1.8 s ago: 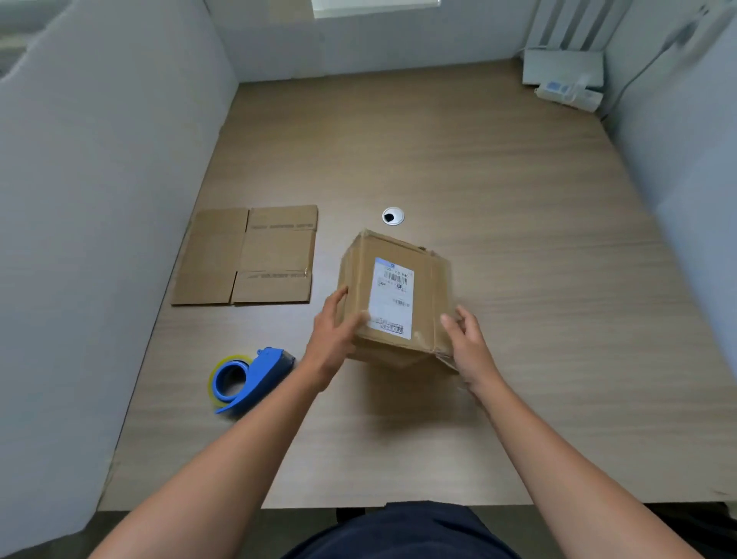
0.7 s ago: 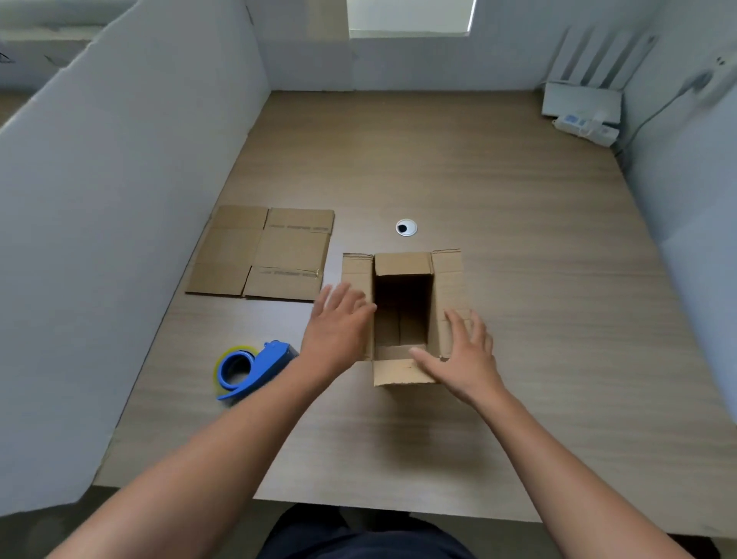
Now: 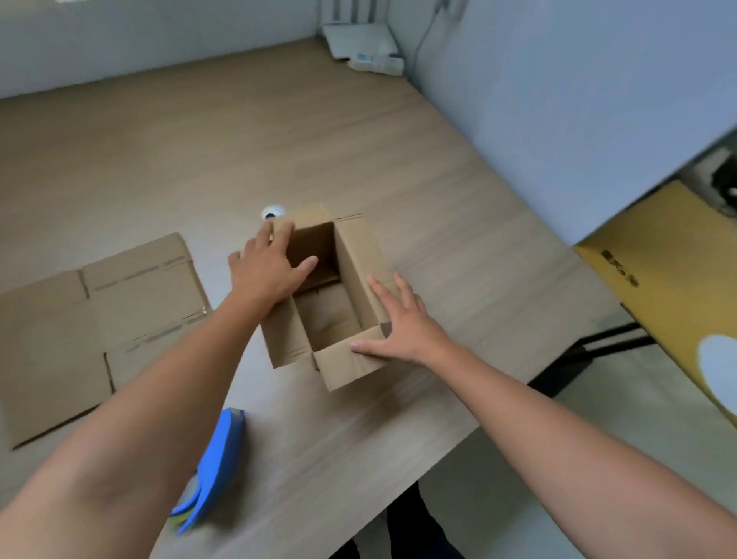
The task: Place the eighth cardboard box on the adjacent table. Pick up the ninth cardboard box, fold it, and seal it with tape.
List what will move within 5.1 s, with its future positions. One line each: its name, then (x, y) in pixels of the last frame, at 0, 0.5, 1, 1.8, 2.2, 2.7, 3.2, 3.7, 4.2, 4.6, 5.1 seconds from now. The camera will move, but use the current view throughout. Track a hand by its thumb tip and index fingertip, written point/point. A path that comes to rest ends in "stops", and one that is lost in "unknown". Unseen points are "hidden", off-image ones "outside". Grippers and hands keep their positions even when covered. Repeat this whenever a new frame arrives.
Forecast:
brown cardboard box with barcode label: (324, 294) (382, 321) (651, 353) outside (731, 209) (728, 202) (728, 202) hidden hidden hidden hidden
brown cardboard box with printed text and red-marked label: (94, 334) (94, 334) (94, 334) (94, 334) (94, 334) (94, 334) (94, 334) (94, 334) (94, 334) (115, 324) (146, 326)
left hand: (312, 256)/(291, 228) (347, 319)/(338, 312) (663, 310)/(642, 302) outside outside outside (649, 257)/(612, 234) (336, 408)/(286, 407) (93, 378)/(45, 395) (61, 329)/(6, 345) (91, 323)/(26, 364)
right hand: (352, 347)/(371, 276) (447, 351)/(460, 299) (729, 422)/(715, 408) outside outside outside (689, 263)/(651, 224) (399, 384)/(365, 332) (205, 331)/(199, 293) (162, 304)/(176, 270) (177, 273)/(205, 252)

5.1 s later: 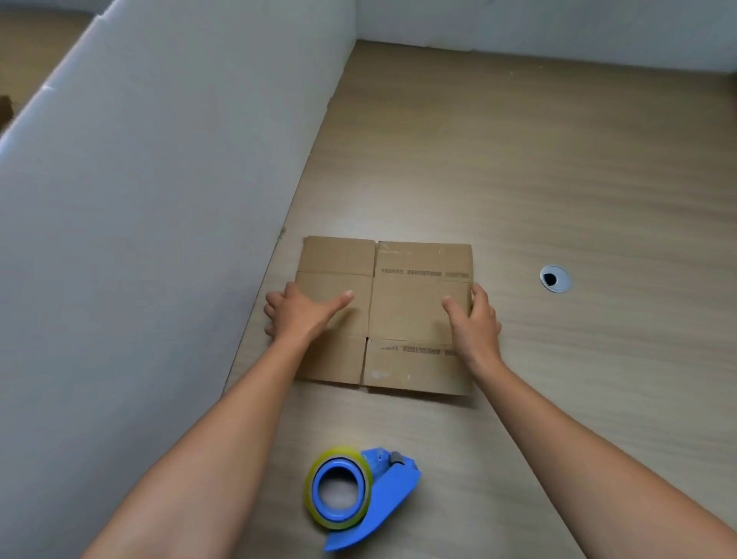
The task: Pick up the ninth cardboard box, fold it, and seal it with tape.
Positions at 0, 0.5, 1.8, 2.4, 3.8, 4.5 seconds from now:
brown cardboard box with printed text and red-marked label: (380, 316) (526, 344) (667, 536) (636, 519) (649, 528) (642, 495)
left hand: (352, 294)/(291, 288) (506, 318)/(444, 294) (614, 556)/(581, 505) (595, 546)/(556, 432) (634, 533)/(555, 444) (623, 505)/(580, 449)
right hand: (443, 298)/(470, 284) (620, 349)/(619, 318) outside (695, 551)/outside outside/(719, 502) (731, 515)/(695, 458)

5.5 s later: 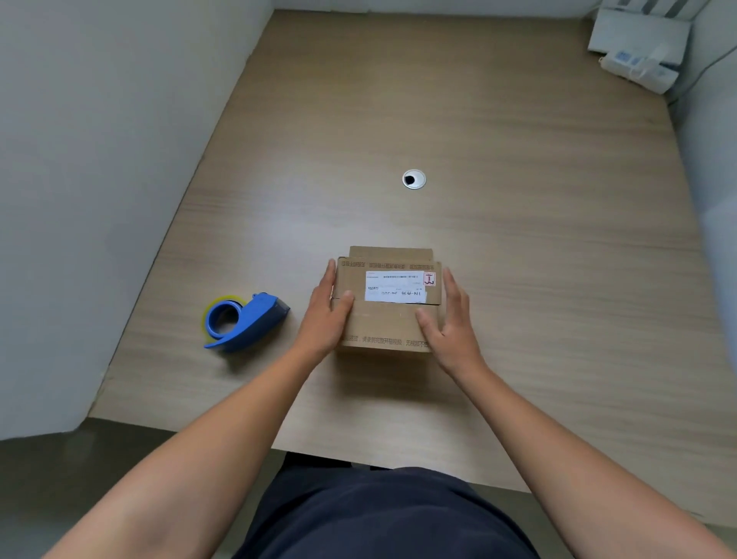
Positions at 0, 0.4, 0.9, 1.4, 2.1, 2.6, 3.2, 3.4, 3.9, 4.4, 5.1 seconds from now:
brown cardboard box with printed text and red-marked label: (389, 303) (369, 291) (368, 289) (369, 285) (374, 287) (374, 287) (374, 287) (374, 287) (371, 287) (367, 281) (358, 281)
blue tape dispenser with tape roll: (244, 322) (244, 322) (248, 299) (315, 268) (333, 274) (332, 275) (335, 277) (335, 276) (336, 276) (260, 263) (255, 264)
left hand: (351, 293)/(335, 263) (294, 286)/(272, 270) (274, 305)/(252, 277) (331, 290)/(329, 235) (346, 294)/(354, 245) (344, 298)/(359, 250) (346, 298)/(360, 250) (347, 297)/(361, 250) (354, 307)/(354, 253) (286, 275)/(269, 246) (287, 276)/(272, 254)
right hand: (417, 310)/(441, 270) (377, 312)/(385, 268) (374, 311)/(382, 270) (387, 283)/(393, 254) (373, 270)/(370, 267) (433, 283)/(434, 292) (429, 286)/(426, 296) (422, 282)/(429, 281) (390, 272)/(407, 245) (386, 273)/(404, 244) (372, 274)/(394, 244)

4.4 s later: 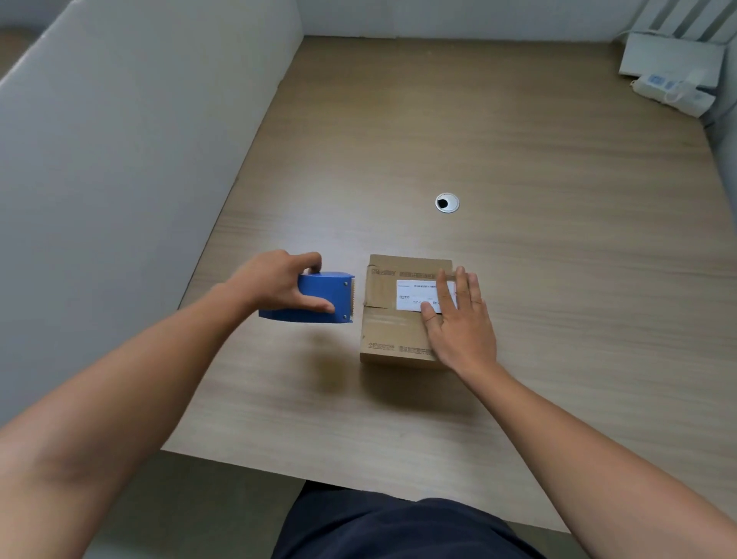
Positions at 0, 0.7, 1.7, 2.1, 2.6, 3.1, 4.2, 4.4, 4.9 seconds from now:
brown cardboard box with printed text and red-marked label: (410, 311) (399, 309) (397, 304) (401, 297) (406, 303) (417, 309) (422, 302) stops
blue tape dispenser with tape roll: (311, 296) (299, 293) (277, 284) (283, 273) (324, 266) (353, 277) (377, 301) (378, 306) (372, 311)
left hand: (333, 306)/(312, 275) (328, 304)/(311, 281) (304, 288)/(279, 275) (312, 277)/(288, 263) (346, 299)/(332, 268) (359, 309)/(361, 273) (379, 334)/(377, 298) (378, 339)/(379, 302) (375, 342)/(377, 306)
right hand: (429, 303)/(445, 273) (414, 303)/(435, 273) (352, 308)/(389, 269) (362, 327)/(383, 275) (383, 340)/(399, 290) (425, 273)/(441, 262) (417, 323)/(419, 311) (426, 318)/(426, 321) (481, 348)/(477, 359)

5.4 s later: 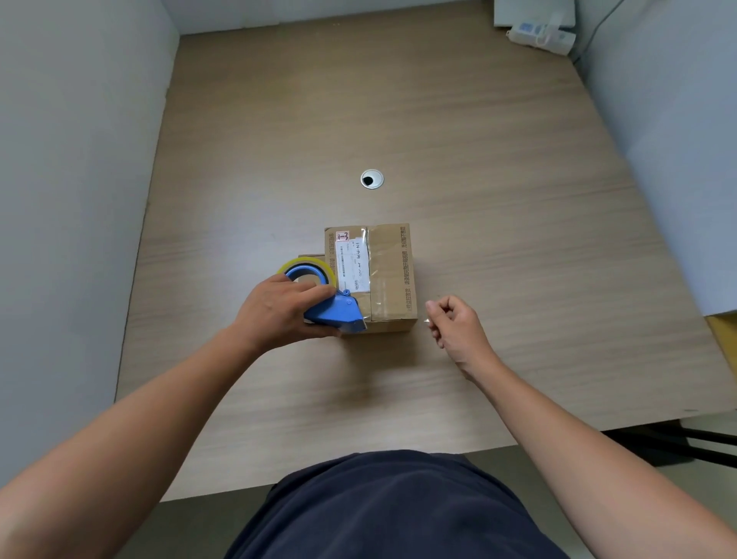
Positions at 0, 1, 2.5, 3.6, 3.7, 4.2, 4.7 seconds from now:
brown cardboard box with printed text and red-marked label: (370, 278) (370, 278) (365, 275) (353, 273) stops
blue tape dispenser with tape roll: (324, 299) (324, 299) (276, 321) (250, 320) (250, 320) (256, 311) (263, 297)
left hand: (334, 327)/(328, 290) (336, 328)/(328, 290) (294, 324)/(276, 294) (266, 317)/(238, 307) (267, 316)/(239, 308) (276, 307)/(246, 298) (279, 293)/(244, 282)
right hand: (429, 305)/(434, 317) (422, 305)/(417, 320) (358, 308)/(361, 269) (327, 326)/(315, 317) (325, 325)/(319, 316) (325, 290)/(316, 260) (360, 306)/(361, 277)

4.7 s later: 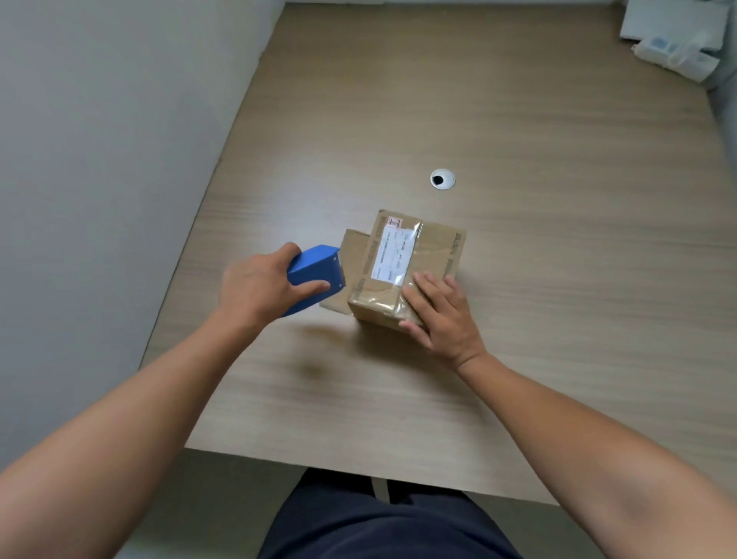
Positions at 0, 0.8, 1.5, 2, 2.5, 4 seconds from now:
brown cardboard box with printed text and red-marked label: (405, 271) (417, 270) (422, 286) (422, 279) (428, 282) (428, 282)
blue tape dispenser with tape roll: (307, 278) (309, 283) (335, 284) (359, 288) (382, 297) (387, 311)
left hand: (324, 278)/(293, 258) (328, 282)/(289, 269) (352, 284)/(316, 265) (380, 309)/(352, 275) (391, 326)/(382, 287) (397, 336)/(389, 297)
right hand: (402, 311)/(411, 281) (405, 303)/(406, 265) (422, 315)/(415, 275) (438, 298)/(437, 273) (430, 300)/(422, 284) (479, 324)/(485, 329)

